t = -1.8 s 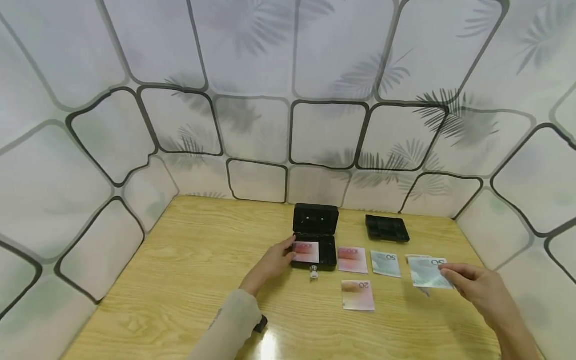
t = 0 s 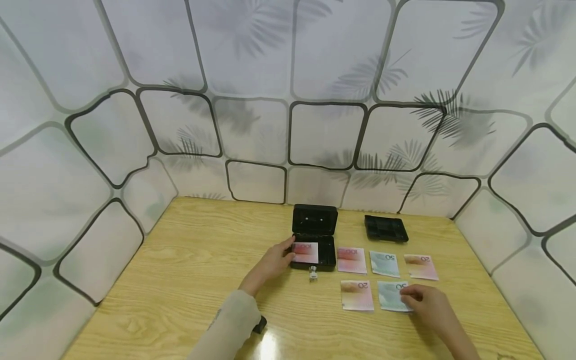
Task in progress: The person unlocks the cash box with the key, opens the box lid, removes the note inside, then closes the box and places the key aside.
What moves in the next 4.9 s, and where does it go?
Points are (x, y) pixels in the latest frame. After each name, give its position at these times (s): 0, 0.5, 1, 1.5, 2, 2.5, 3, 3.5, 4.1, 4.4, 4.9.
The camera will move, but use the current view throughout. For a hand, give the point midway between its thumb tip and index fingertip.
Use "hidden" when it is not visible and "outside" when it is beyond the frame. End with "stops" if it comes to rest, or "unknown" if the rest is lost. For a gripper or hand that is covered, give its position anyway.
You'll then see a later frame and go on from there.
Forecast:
right hand: (400, 295) (397, 300) (397, 302) (396, 301) (393, 282) (374, 262) (340, 247) (322, 247) (313, 255) (311, 256) (310, 249)

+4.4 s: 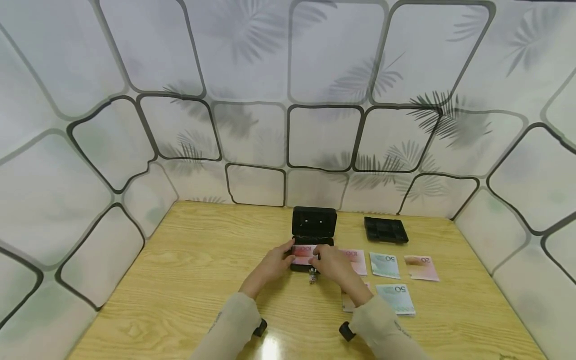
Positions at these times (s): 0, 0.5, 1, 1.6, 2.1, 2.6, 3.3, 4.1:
pink 100 banknote: (305, 255) (305, 253) (304, 250) (309, 245) (321, 237) (345, 235) (397, 240) (443, 267)
right hand: (311, 258) (310, 251) (308, 249) (315, 240) (328, 234) (352, 231) (406, 238) (455, 263)

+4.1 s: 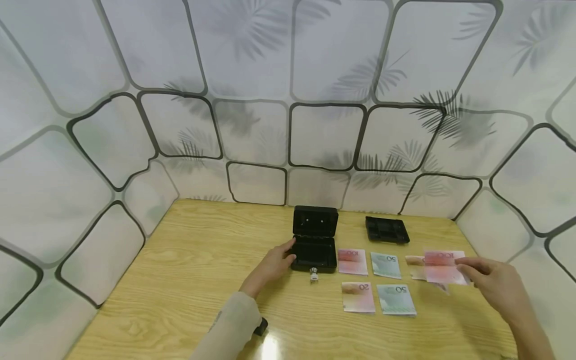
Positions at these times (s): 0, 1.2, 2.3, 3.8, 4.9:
pink 100 banknote: (445, 268) (437, 301) stops
right hand: (457, 263) (445, 295) (439, 305) (445, 276) (436, 247)

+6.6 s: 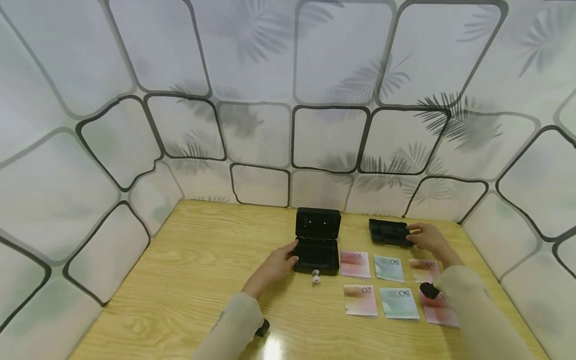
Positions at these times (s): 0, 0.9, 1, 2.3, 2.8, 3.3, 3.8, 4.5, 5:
black coin tray: (391, 233) (390, 232) (390, 232) (392, 226) (379, 230) (359, 245) (336, 249) (321, 252) (316, 254)
right hand: (406, 233) (400, 236) (400, 236) (402, 230) (391, 233) (370, 246) (349, 248) (337, 251) (331, 252)

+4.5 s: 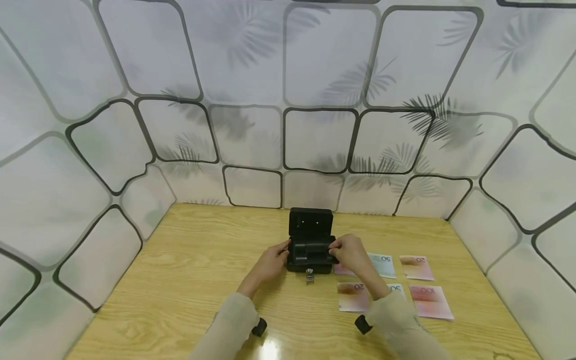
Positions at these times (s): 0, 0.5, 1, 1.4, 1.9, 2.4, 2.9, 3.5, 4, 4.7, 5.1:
left hand: (290, 243) (289, 242) (290, 242) (291, 244) (291, 244) (291, 243) (287, 234) (289, 209) (292, 208) (295, 226) (294, 236)
right hand: (329, 250) (324, 251) (323, 251) (323, 253) (323, 252) (323, 253) (332, 227) (332, 210) (330, 211) (326, 229) (326, 240)

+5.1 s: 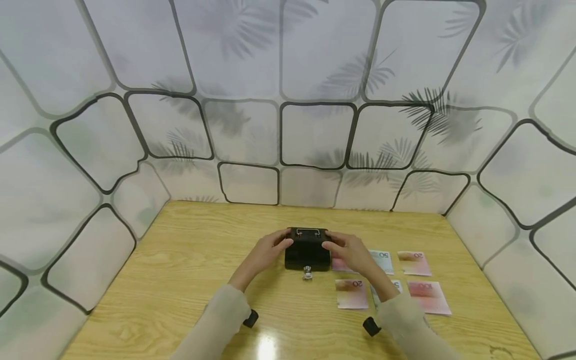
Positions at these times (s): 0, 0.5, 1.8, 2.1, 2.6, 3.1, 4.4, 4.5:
left hand: (292, 234) (291, 243) (292, 248) stops
right hand: (323, 237) (323, 247) (322, 251) (325, 259) (313, 277) (308, 282) stops

